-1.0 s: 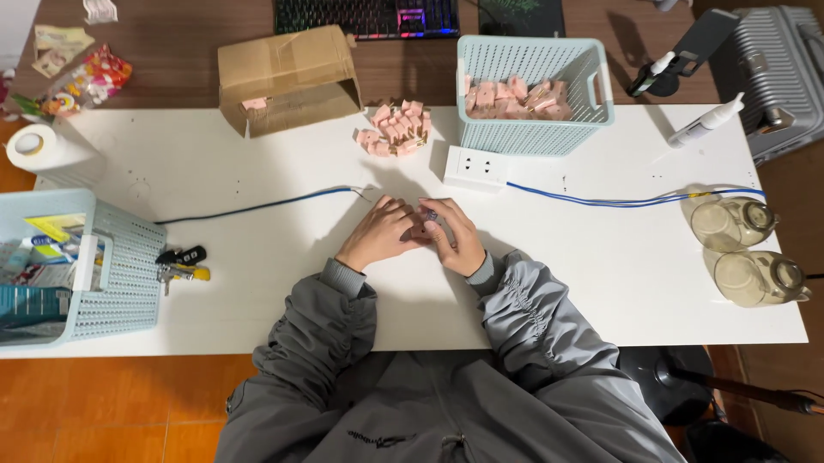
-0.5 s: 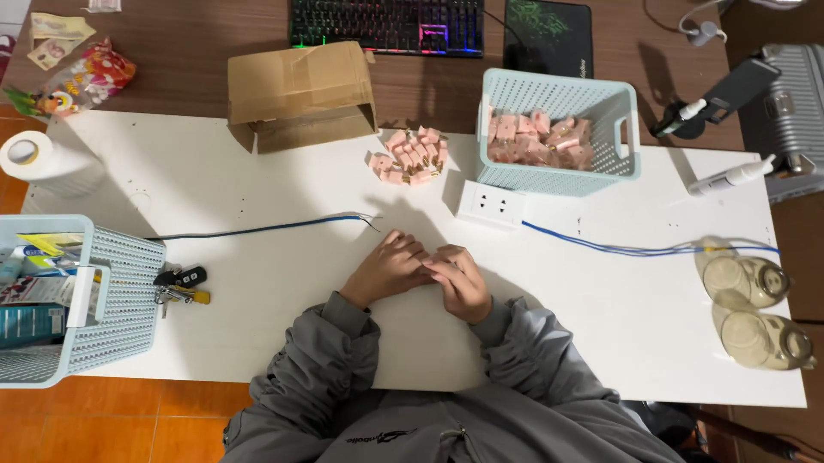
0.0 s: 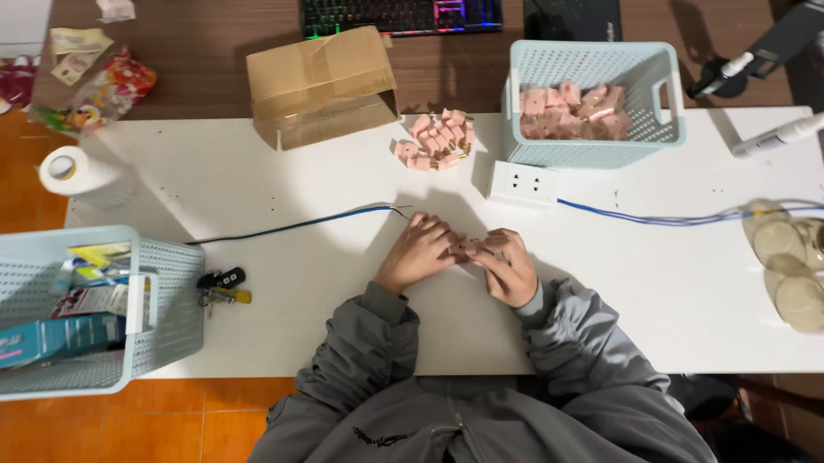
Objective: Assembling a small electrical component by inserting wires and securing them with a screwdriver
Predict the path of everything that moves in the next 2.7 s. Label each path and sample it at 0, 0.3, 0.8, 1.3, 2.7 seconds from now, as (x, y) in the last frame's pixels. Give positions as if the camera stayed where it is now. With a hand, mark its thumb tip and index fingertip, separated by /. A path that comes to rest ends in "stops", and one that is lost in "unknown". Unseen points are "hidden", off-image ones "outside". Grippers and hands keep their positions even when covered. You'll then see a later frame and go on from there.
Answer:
right hand: (476, 260)/(467, 250) (465, 255)/(466, 240) (472, 254)/(473, 230) (477, 249)/(474, 231) (475, 238)/(479, 210)

